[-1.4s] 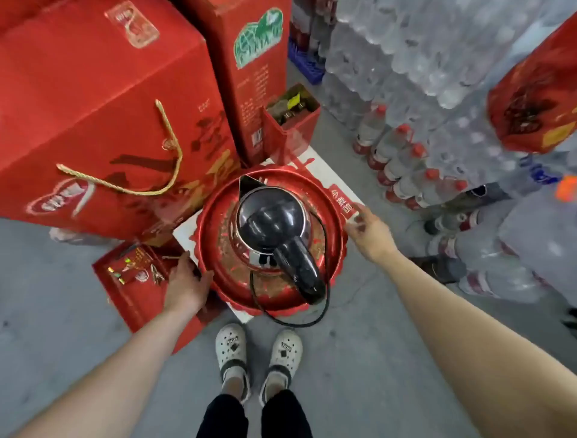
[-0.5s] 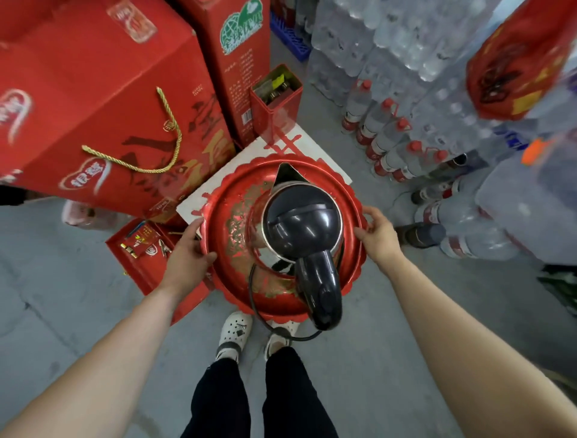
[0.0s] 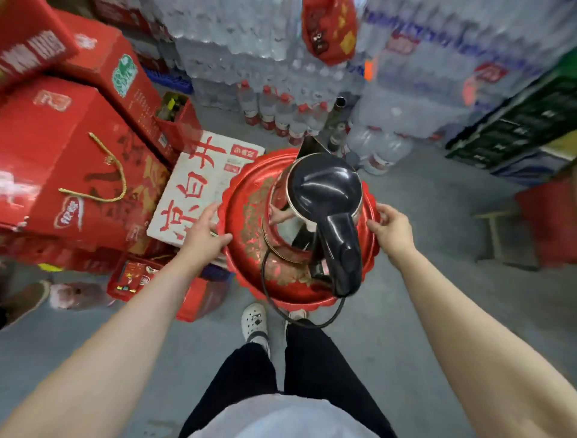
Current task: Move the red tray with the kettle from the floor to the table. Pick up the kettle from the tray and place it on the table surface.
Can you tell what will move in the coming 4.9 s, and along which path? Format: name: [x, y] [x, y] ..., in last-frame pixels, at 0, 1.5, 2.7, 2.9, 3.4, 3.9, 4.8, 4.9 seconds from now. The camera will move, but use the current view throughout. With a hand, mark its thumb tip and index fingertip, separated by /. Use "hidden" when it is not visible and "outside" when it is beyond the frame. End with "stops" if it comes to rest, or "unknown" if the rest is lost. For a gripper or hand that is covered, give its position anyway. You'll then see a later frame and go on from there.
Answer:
round red tray with kettle base: [296, 231] outside outside outside outside outside outside outside
steel and black electric kettle: [316, 208] outside outside outside outside outside outside outside
left hand: [229, 238]/[220, 201] outside outside outside outside outside outside outside
right hand: [369, 225]/[369, 208] outside outside outside outside outside outside outside

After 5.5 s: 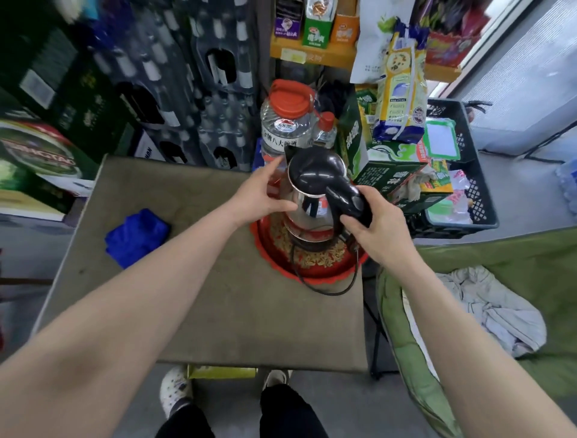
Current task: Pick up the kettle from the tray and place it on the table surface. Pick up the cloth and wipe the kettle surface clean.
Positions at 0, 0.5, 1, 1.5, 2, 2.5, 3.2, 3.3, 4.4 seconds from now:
steel and black electric kettle: [314, 194] [144, 258] [147, 274] [150, 275] [71, 288] [142, 284] [14, 363] outside outside
blue cloth: [137, 238] [137, 238] [137, 238] [145, 244] [43, 319] [236, 375] [92, 306] [59, 299] hidden
left hand: [296, 206]/[282, 155] [130, 286]/[129, 223] [126, 301]/[123, 242] [131, 247]/[125, 240] [1, 340]/[32, 303] [214, 311]/[205, 294] outside outside unknown
right hand: [343, 219]/[350, 191] [197, 287]/[188, 257] [185, 301]/[186, 270] [205, 320]/[192, 267] [38, 313]/[94, 278] [237, 374]/[235, 359] [47, 347]/[63, 306] [10, 341]/[28, 296] unknown

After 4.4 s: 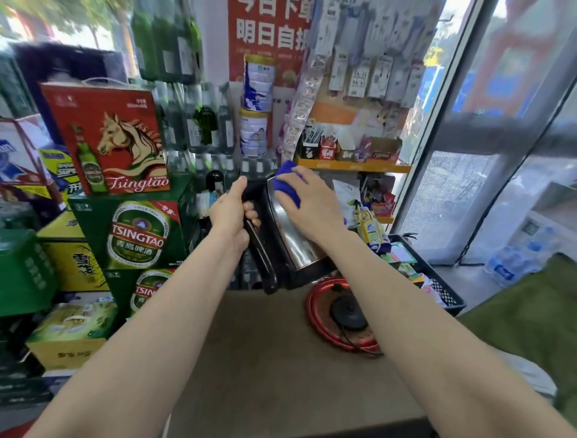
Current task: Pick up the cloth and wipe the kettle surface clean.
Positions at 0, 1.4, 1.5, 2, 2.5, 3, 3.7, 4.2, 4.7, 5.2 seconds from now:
steel and black electric kettle: [290, 230] [289, 239] [286, 242] [282, 243] [279, 245] [300, 244] [296, 246] [286, 303] [284, 327] [271, 382]
blue cloth: [288, 181] [290, 192] [284, 204] [278, 206] [287, 216] [310, 221] [308, 224] [319, 350] [325, 350] [271, 341]
left hand: [248, 179]/[247, 191] [251, 191]/[251, 202] [251, 192]/[251, 201] [248, 194]/[248, 206] [243, 198]/[243, 209] [266, 195]/[263, 201] [272, 205]/[265, 206] [273, 291]/[264, 285] [292, 356]/[277, 338] [244, 317]/[272, 326]
right hand: [279, 189]/[278, 177] [284, 200]/[278, 195] [268, 219]/[262, 211] [270, 220]/[263, 209] [282, 229]/[280, 214] [312, 197]/[304, 202] [301, 228]/[308, 214] [319, 335]/[319, 329] [324, 346]/[324, 341] [258, 311]/[262, 308]

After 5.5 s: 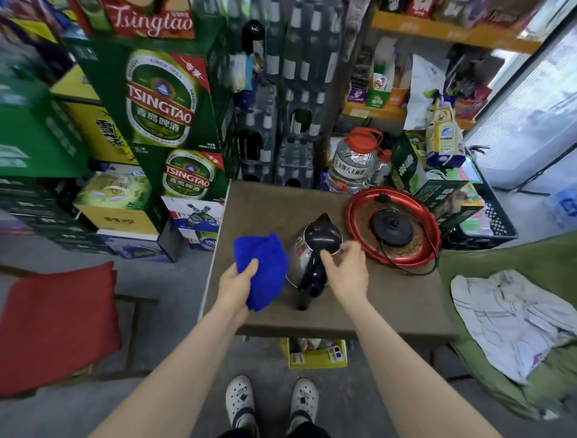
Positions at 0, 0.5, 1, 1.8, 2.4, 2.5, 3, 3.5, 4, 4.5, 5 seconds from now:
steel and black electric kettle: [316, 253] [323, 244] [399, 195] [415, 168] [412, 171] [407, 174] [409, 159] [404, 175] [407, 156] [425, 144] [410, 158]
blue cloth: [261, 269] [263, 226] [365, 174] [363, 165] [365, 199] [371, 174] [395, 142] [390, 123] [384, 150] [348, 155] [367, 85]
left hand: [257, 259]/[258, 256] [262, 230]/[254, 214] [376, 201]/[383, 163] [385, 200]/[402, 151] [378, 234]/[394, 192] [391, 205]/[399, 159] [427, 171]/[438, 123] [422, 138]/[424, 93] [416, 170]/[416, 119] [360, 158]/[334, 139] [369, 69]/[361, 69]
right hand: [321, 252]/[338, 248] [333, 236]/[339, 227] [422, 139]/[431, 131] [449, 92]/[445, 95] [464, 96]/[453, 105] [464, 102]/[451, 111] [488, 89]/[481, 109] [472, 94]/[464, 110] [480, 88]/[472, 104] [510, 63]/[496, 77] [472, 64]/[466, 70]

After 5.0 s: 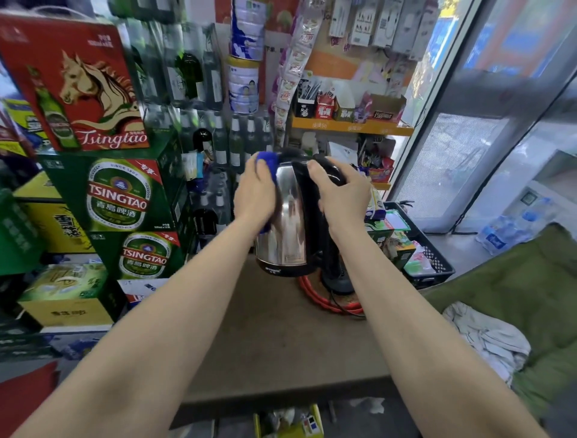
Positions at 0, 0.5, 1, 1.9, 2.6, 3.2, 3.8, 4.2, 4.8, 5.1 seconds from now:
steel and black electric kettle: [290, 215] [281, 218] [264, 288] [263, 291] [250, 311] [237, 319] [237, 327] [237, 326] [246, 314] [270, 301]
blue cloth: [266, 172] [257, 210] [246, 291] [287, 310] [263, 299] [259, 307] [234, 303] [239, 305] [271, 318] [292, 319]
left hand: [262, 163]/[262, 162] [265, 209]/[240, 192] [248, 291]/[235, 270] [288, 292]/[287, 288] [264, 316]/[229, 295] [245, 335]/[213, 312] [248, 342]/[218, 312] [248, 342]/[219, 310] [254, 327]/[224, 301] [270, 319]/[272, 278]
right hand: [310, 158]/[315, 160] [293, 197]/[300, 181] [280, 290]/[287, 271] [291, 297]/[284, 292] [267, 296]/[262, 286] [259, 294]/[255, 295] [234, 298]/[227, 301] [239, 298]/[231, 299] [273, 303]/[272, 300] [296, 299]/[294, 298]

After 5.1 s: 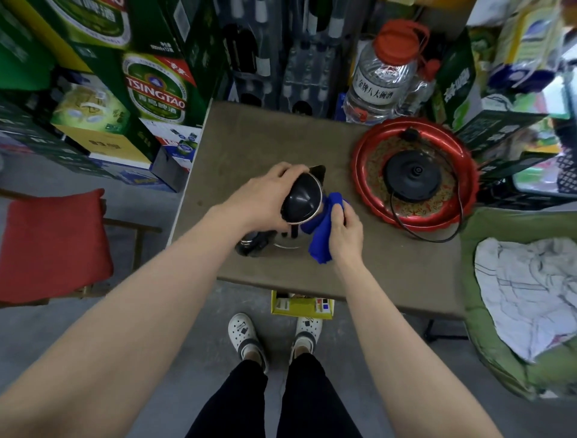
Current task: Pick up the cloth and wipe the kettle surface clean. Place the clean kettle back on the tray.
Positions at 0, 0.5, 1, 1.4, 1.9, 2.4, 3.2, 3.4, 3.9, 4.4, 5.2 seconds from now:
steel and black electric kettle: [294, 206] [306, 205] [244, 233] [233, 243] [254, 237] [281, 226] [298, 208] [297, 196] [294, 182] [291, 191] [476, 147]
blue cloth: [323, 229] [351, 232] [263, 202] [244, 221] [273, 212] [313, 216] [334, 219] [323, 187] [313, 146] [335, 234] [385, 250]
left hand: [288, 231]/[305, 172] [333, 210]/[313, 159] [246, 261]/[243, 200] [237, 270]/[231, 211] [242, 260]/[240, 201] [284, 241]/[285, 189] [281, 198]/[262, 196] [282, 150]/[263, 171] [268, 113]/[254, 144] [260, 140]/[242, 157] [458, 147]/[446, 126]
right hand: [336, 206]/[334, 200] [357, 210]/[354, 205] [263, 208]/[256, 196] [252, 213]/[246, 201] [268, 186]/[267, 182] [313, 194]/[310, 191] [340, 199]/[346, 184] [301, 210]/[302, 182] [305, 165]/[307, 136] [350, 212]/[342, 207] [507, 178]/[512, 139]

